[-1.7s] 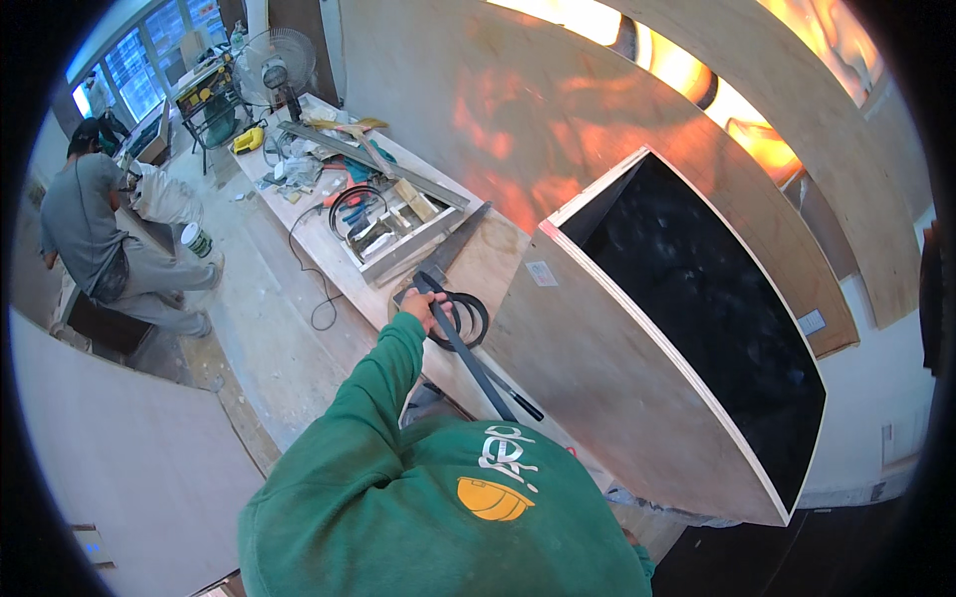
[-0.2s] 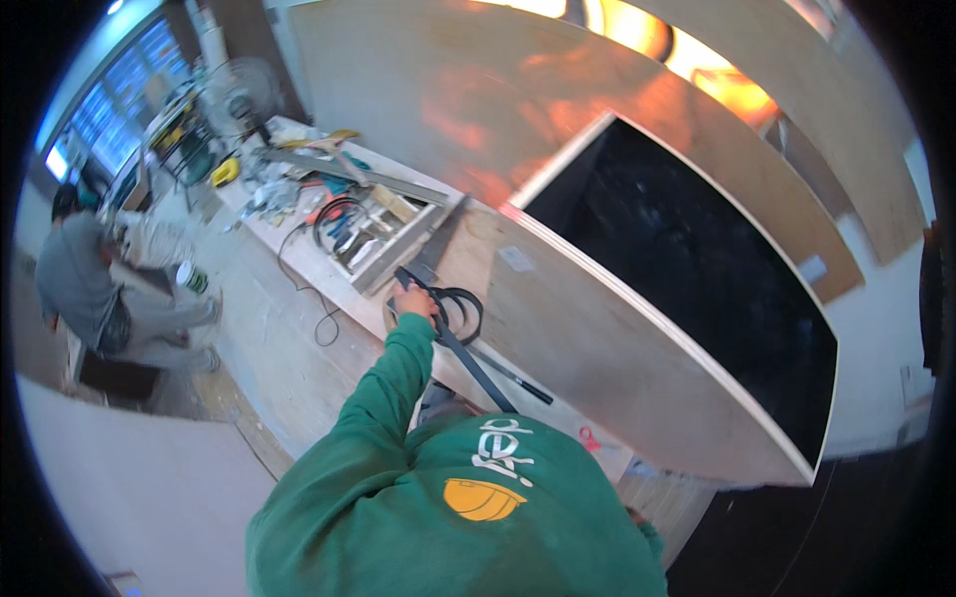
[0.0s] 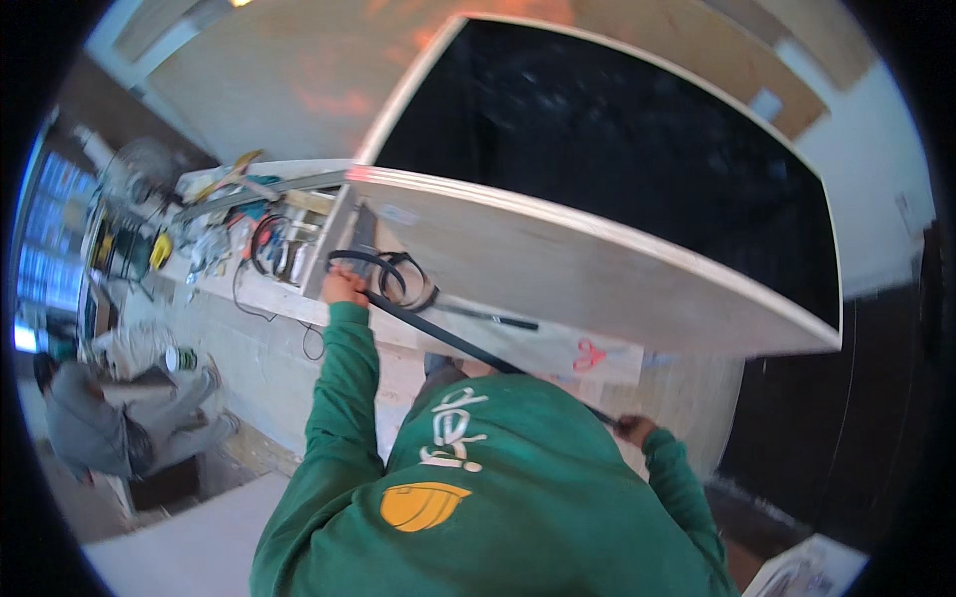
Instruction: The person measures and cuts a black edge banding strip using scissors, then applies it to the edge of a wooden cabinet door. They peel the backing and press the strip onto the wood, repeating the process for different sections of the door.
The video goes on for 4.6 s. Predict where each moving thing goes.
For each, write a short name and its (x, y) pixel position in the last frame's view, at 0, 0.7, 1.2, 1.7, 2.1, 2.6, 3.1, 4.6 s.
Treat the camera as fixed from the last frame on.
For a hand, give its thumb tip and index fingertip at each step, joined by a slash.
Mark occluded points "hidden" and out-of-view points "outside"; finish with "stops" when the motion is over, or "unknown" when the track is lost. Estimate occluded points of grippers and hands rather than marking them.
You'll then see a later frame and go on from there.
black edge banding strip: (456, 343) (384, 386) (416, 359) (379, 371) (365, 340) (361, 293) (357, 292) (352, 313)
red-handled scissors: (597, 354) (597, 354) (595, 355) (588, 351) (592, 355) (533, 375) (403, 329) (316, 317)
left hand: (331, 266)/(338, 269) (316, 265)/(327, 264) (334, 319)/(341, 321) (346, 331)/(350, 335) (349, 332)/(352, 337) (346, 314)/(352, 320) (345, 320)/(352, 322) (336, 344)/(346, 345)
right hand: (614, 431)/(618, 431) (575, 384)/(570, 372) (582, 352)/(580, 354) (581, 343)/(583, 353) (587, 350)/(585, 360) (548, 398)/(546, 391) (441, 363)/(446, 359) (362, 349)/(377, 361)

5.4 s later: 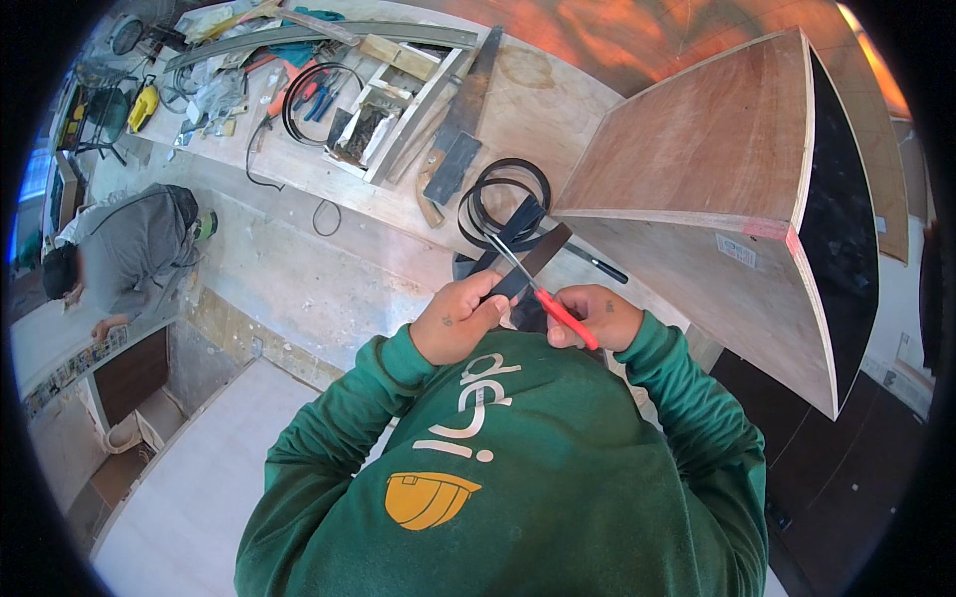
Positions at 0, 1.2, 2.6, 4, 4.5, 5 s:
black edge banding strip: (535, 258) hidden (541, 250) (451, 222) (444, 249) (466, 222)
red-handled scissors: (545, 297) (547, 302) (543, 298) (583, 291) (578, 246) (570, 258)
right hand: (545, 337)/(553, 331) (545, 346)/(559, 338) (544, 345)/(552, 338) (582, 311)/(597, 301) (582, 256)/(584, 242) (581, 254)/(584, 255)

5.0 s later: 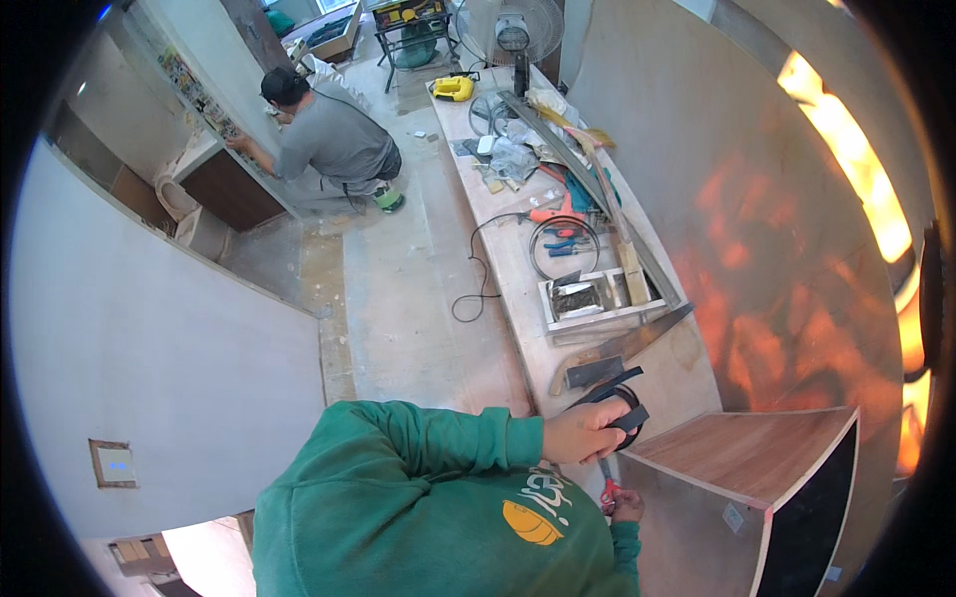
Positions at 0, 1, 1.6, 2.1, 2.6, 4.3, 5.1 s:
black edge banding strip: (627, 410) (653, 478) (693, 537) outside hidden hidden hidden
left hand: (622, 437)/(629, 435) (652, 495)/(660, 486) (686, 554)/(697, 542) unknown
right hand: (614, 490)/(615, 492) outside outside unknown

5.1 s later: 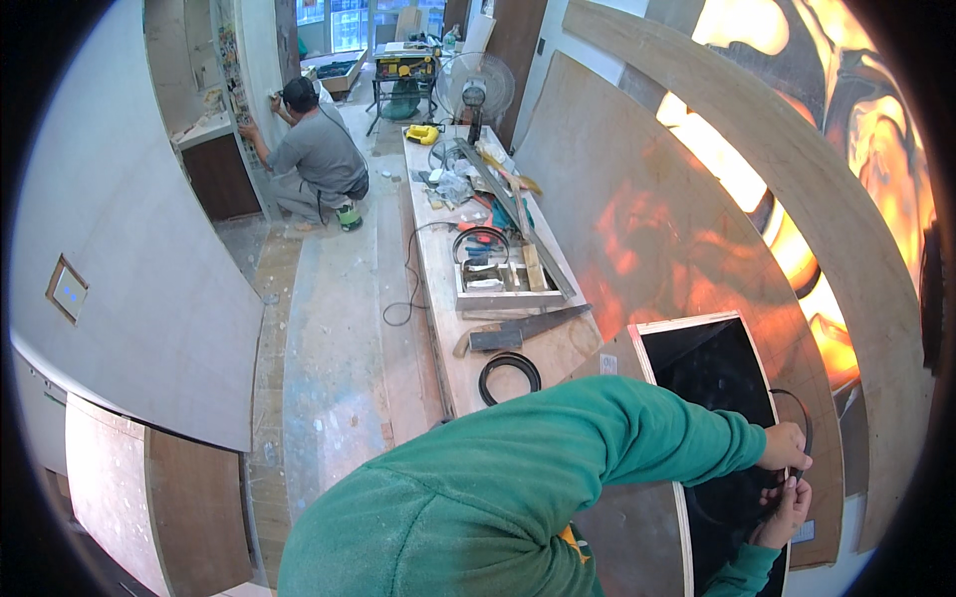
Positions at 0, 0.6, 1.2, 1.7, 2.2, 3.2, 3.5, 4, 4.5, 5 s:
left hand: (804, 463)/(788, 471) (797, 464)/(791, 466) (804, 450)/(792, 457) (798, 469)/(782, 470) (800, 463)/(785, 460) (798, 465)/(787, 462) (798, 465)/(787, 465) (807, 436)/(798, 441) (819, 398)/(812, 412) (803, 466)/(809, 458)

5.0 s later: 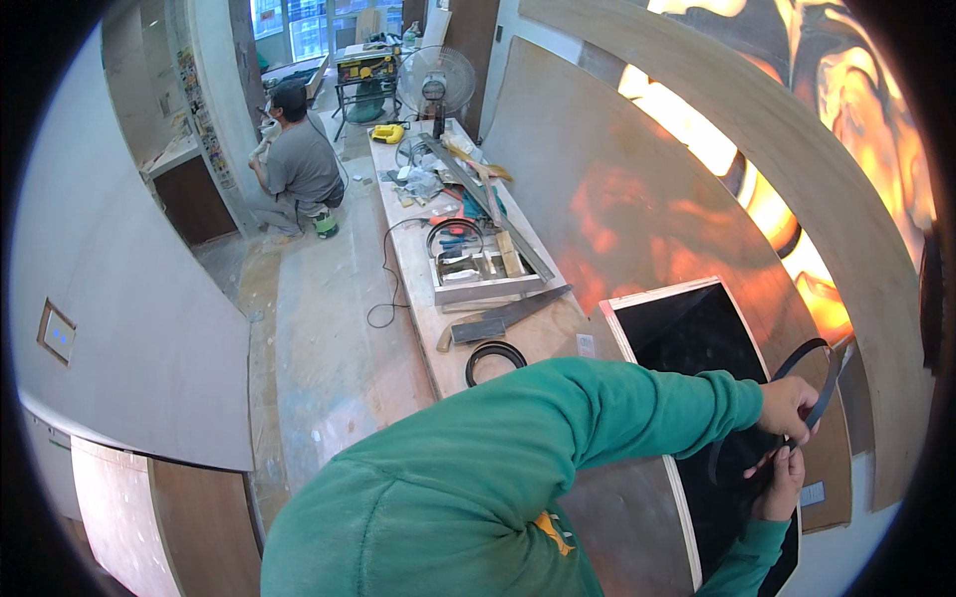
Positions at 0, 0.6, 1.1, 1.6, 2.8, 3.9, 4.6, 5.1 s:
black edge banding strip: (816, 410) (799, 420) (785, 399) (785, 354) (765, 336) (790, 419) (768, 396) (747, 364)
left hand: (803, 434)/(809, 425) (791, 445)/(798, 439) (799, 362)/(806, 356) (802, 207)/(808, 200) (741, 62)/(741, 65) (433, 119)/(444, 100) (754, 442)/(766, 431) (757, 286)/(760, 277)
right hand: (788, 446)/(774, 448) (777, 448)/(763, 461) (766, 439)/(751, 463) (755, 446)/(737, 474) (735, 454)/(723, 481) (793, 442)/(780, 445) (731, 456)/(722, 447) (737, 444)/(724, 469)

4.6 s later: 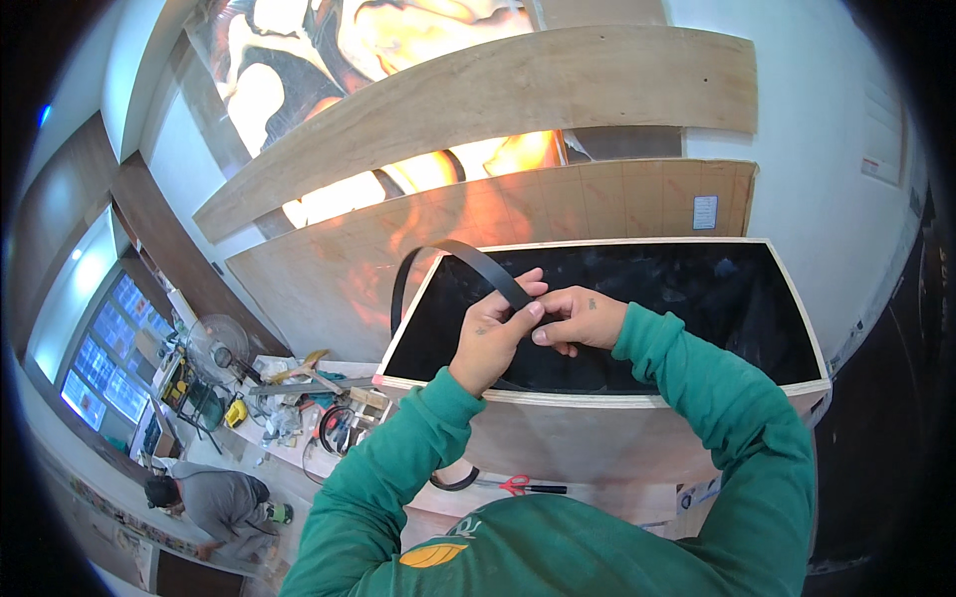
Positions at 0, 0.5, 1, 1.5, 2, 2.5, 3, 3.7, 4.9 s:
black edge banding strip: (500, 279) (472, 286) (434, 298) (459, 251) (500, 269) (459, 276) (453, 300) (463, 310) (527, 289)
left hand: (536, 308)/(540, 287) (422, 245)/(425, 234) (314, 248)/(317, 244) (498, 268)/(500, 264) (484, 245)/(486, 242) (386, 228)/(386, 221) (335, 243)/(333, 235) (327, 248)/(331, 249) (449, 276)/(467, 259)
right hand: (535, 337)/(531, 338) (532, 324)/(555, 342) (537, 338)/(565, 350) (552, 297)/(545, 318) (544, 307)/(560, 326) (540, 326)/(557, 342) (536, 342)/(555, 355) (537, 345)/(559, 358) (552, 304)/(574, 324)

